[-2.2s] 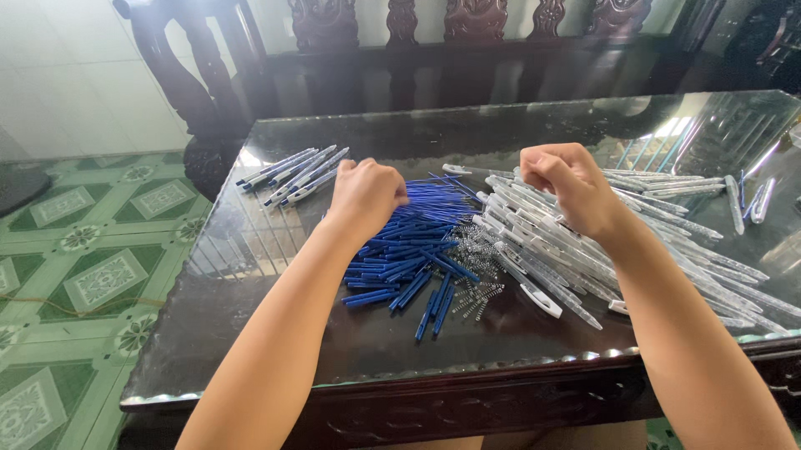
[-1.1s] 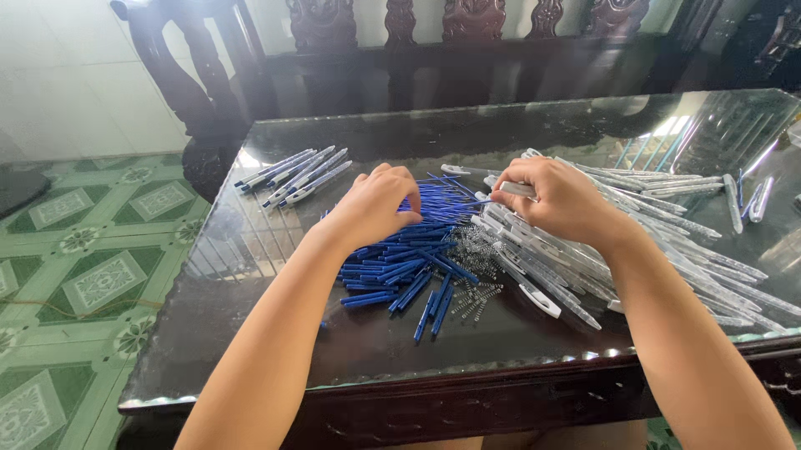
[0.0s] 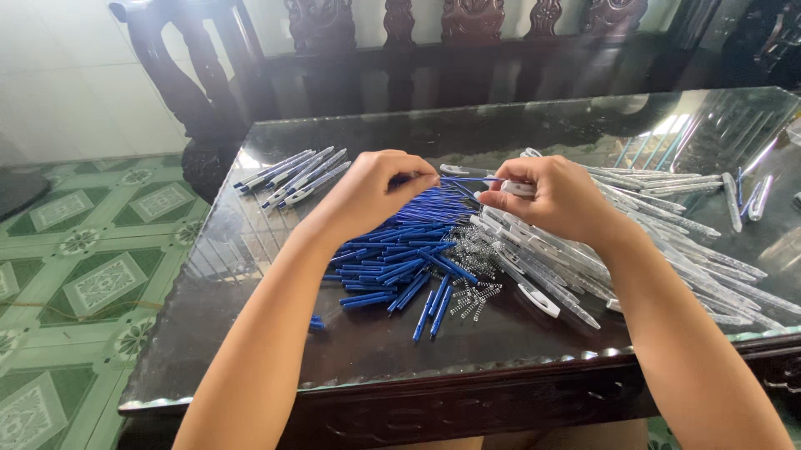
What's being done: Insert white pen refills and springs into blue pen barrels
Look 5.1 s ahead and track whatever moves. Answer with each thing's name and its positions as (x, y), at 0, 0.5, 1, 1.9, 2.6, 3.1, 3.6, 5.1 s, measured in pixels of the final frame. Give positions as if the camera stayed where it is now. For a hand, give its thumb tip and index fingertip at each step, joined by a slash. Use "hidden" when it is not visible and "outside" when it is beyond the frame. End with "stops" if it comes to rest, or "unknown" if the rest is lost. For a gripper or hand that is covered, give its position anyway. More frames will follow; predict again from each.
clear white pen barrel: (519, 189) (521, 186) (520, 189) (490, 188) (489, 193) (452, 173) (290, 184) (295, 180)
dark blue pen tube: (399, 181) (399, 183) (402, 184) hidden (447, 191) hidden hidden hidden
left hand: (431, 183)/(439, 182) (433, 183)/(441, 181) (432, 183)/(441, 184) (437, 162)/(442, 146) (444, 193)/(437, 201) (416, 168)/(421, 179) (280, 191)/(266, 184) (451, 189)/(461, 191)
right hand: (484, 202)/(496, 201) (484, 203)/(499, 204) (488, 203)/(501, 203) (475, 198)/(470, 180) (473, 201)/(464, 187) (471, 194)/(462, 159) (522, 195)/(530, 185) (516, 167)/(508, 170)

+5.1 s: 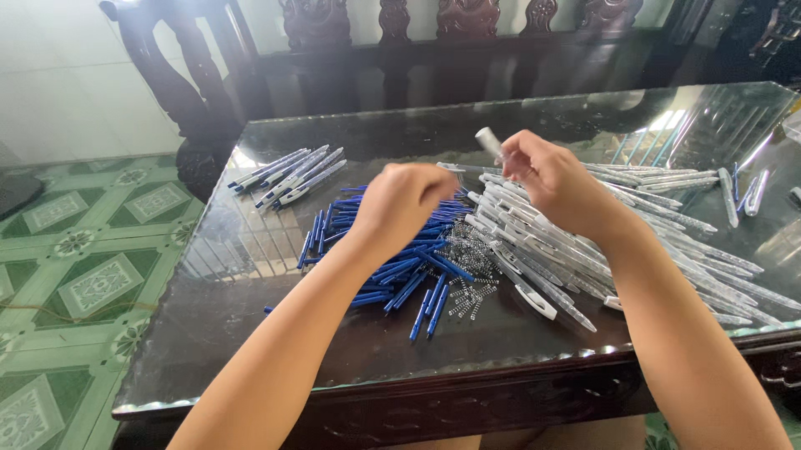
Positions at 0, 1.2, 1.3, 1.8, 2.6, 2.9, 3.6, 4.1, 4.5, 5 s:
clear white pen barrel: (496, 149) (496, 137) (506, 132) (493, 187) (489, 185) (488, 186) (491, 182) (496, 179) (504, 174) (501, 173)
thin blue ink refill: hidden hidden hidden (445, 190) (444, 188) (444, 189) (444, 195) (448, 188) (437, 171) (435, 173)
dark blue pen tube: hidden hidden hidden hidden hidden hidden (384, 195) (395, 186) (371, 170) (369, 170)
left hand: (445, 188)/(456, 190) (401, 206)/(400, 198) (400, 208)/(397, 203) (425, 188)/(430, 191) (366, 217)/(362, 214) (362, 218)/(359, 216) (406, 210)/(414, 203) (420, 191)/(430, 191) (400, 173)/(409, 174) (397, 175)/(406, 174)
right hand: (510, 165)/(502, 168) (509, 157)/(501, 159) (505, 157)/(503, 165) (481, 194)/(482, 193) (487, 193)/(485, 198) (483, 195)/(484, 200) (486, 192)/(485, 196) (475, 200)/(477, 179) (488, 179)/(489, 172) (489, 179)/(483, 170)

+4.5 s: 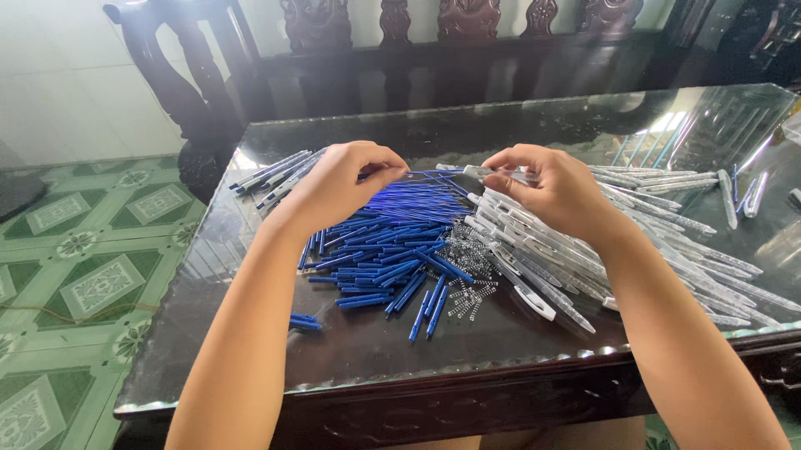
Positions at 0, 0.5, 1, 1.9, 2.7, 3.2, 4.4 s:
clear white pen barrel: (502, 175) (500, 173) (500, 177) (474, 184) (483, 181) (480, 184) (291, 179)
left hand: (398, 173)/(408, 175) (395, 176)/(404, 174) (392, 174)/(400, 174) (455, 179)/(461, 166) (430, 179)/(421, 205) (437, 183)/(433, 202) (274, 185)/(267, 182)
right hand: (486, 179)/(487, 173) (487, 179)/(481, 170) (487, 187)/(478, 170) (464, 196)/(455, 192) (477, 180)/(465, 177) (471, 183)/(466, 182) (517, 199)/(526, 186)

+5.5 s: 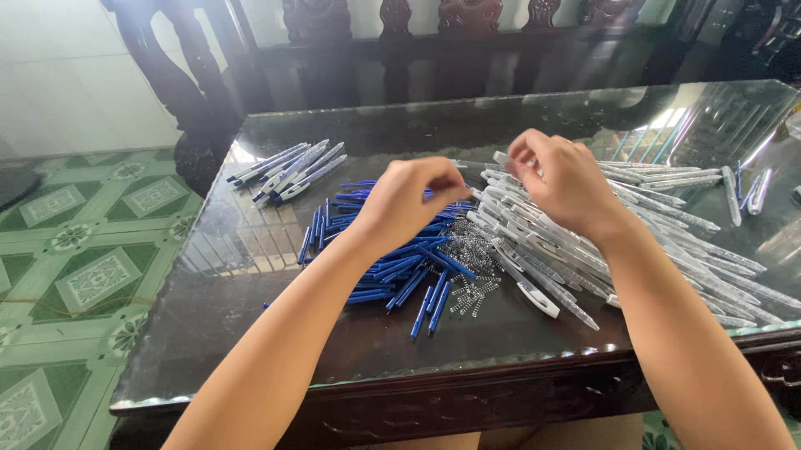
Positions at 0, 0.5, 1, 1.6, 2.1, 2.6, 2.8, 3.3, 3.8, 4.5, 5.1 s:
clear white pen barrel: (504, 160) (483, 174) (521, 137) (531, 159) (515, 171) (506, 182) (524, 172) (531, 190) (528, 191) (519, 193) (508, 191)
thin blue ink refill: hidden hidden hidden hidden hidden (452, 175) (463, 167) (449, 207) (445, 204) (449, 192) (463, 177)
dark blue pen tube: hidden hidden hidden hidden hidden hidden hidden hidden (360, 186) (387, 188) (396, 180)
left hand: (467, 192)/(464, 190) (456, 157)/(458, 156) (404, 190)/(401, 173) (399, 206)/(388, 196) (401, 186)/(390, 191) (446, 234)/(437, 199) (427, 264)/(425, 247) (386, 215)/(388, 209) (398, 210)/(397, 203) (418, 194)/(430, 184) (433, 183)/(437, 188)
right hand: (514, 171)/(510, 162) (477, 178)/(473, 172) (531, 130)/(502, 142) (501, 152)/(505, 179) (481, 168)/(487, 178) (486, 188)/(477, 185) (504, 177)/(494, 176) (495, 212)/(488, 216) (492, 215)/(486, 216) (479, 208)/(471, 199) (475, 205)/(477, 196)

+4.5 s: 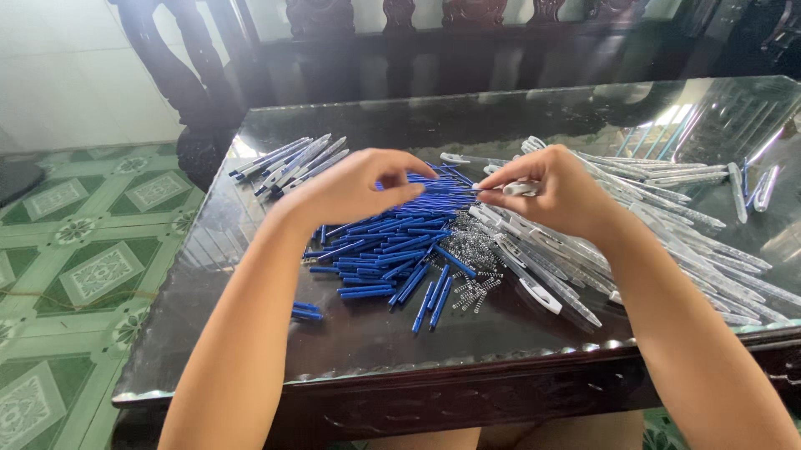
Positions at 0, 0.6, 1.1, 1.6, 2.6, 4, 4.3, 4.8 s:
clear white pen barrel: (522, 189) (510, 187) (511, 178) (472, 185) (493, 169) (480, 180) (487, 171) (490, 176)
thin blue ink refill: (451, 188) (465, 172) (459, 176) hidden hidden hidden hidden hidden
dark blue pen tube: (388, 184) (397, 175) (394, 176) (411, 171) (446, 163) hidden hidden hidden
left hand: (419, 190)/(432, 180) (435, 178)/(439, 184) (427, 184)/(430, 189) (460, 162)/(460, 188) (436, 164)/(431, 170) (451, 162)/(441, 204) (442, 165)/(447, 193) (439, 179)/(448, 197)
right hand: (481, 204)/(473, 195) (477, 201)/(479, 192) (480, 193)/(474, 170) (458, 200)/(448, 174) (478, 174)/(481, 122) (474, 180)/(470, 155) (477, 178)/(476, 131) (475, 182)/(475, 133)

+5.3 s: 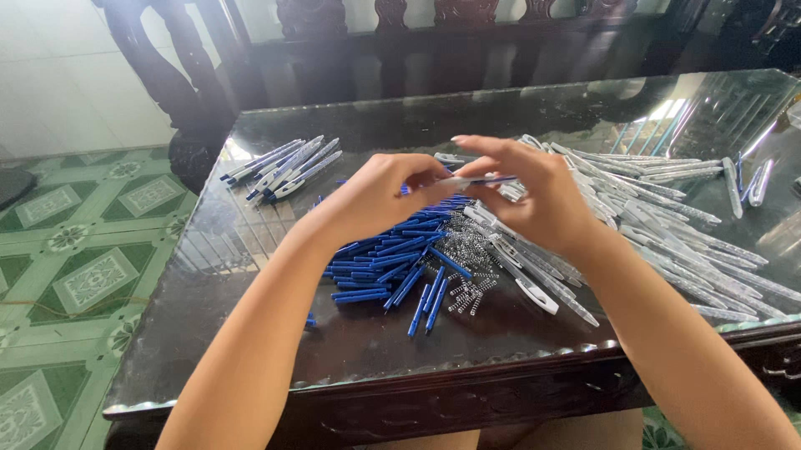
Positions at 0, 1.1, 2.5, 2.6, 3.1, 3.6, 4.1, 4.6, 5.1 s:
clear white pen barrel: hidden hidden (504, 180) (503, 181) (487, 159) (511, 151) (507, 182) (542, 136) (538, 140)
thin blue ink refill: hidden hidden hidden hidden hidden hidden (467, 196) (485, 145) (476, 158)
dark blue pen tube: (451, 262) (451, 262) (451, 262) (451, 262) (451, 262) (451, 262) (451, 262) (450, 264) (415, 176)
left hand: (450, 192)/(451, 191) (462, 233)/(459, 220) (458, 183)/(469, 178) (462, 182)/(473, 178) (438, 155)/(435, 168) (393, 185)/(389, 188) (460, 193)/(454, 195) (456, 282)/(451, 266) (435, 186)/(445, 161)
right hand: (466, 189)/(452, 138) (539, 191)/(556, 185) (491, 188)/(496, 202) (487, 188)/(491, 199) (496, 158)/(474, 159) (492, 158)/(496, 163) (473, 199)/(482, 205) (518, 143)/(519, 157) (515, 146)/(515, 160)

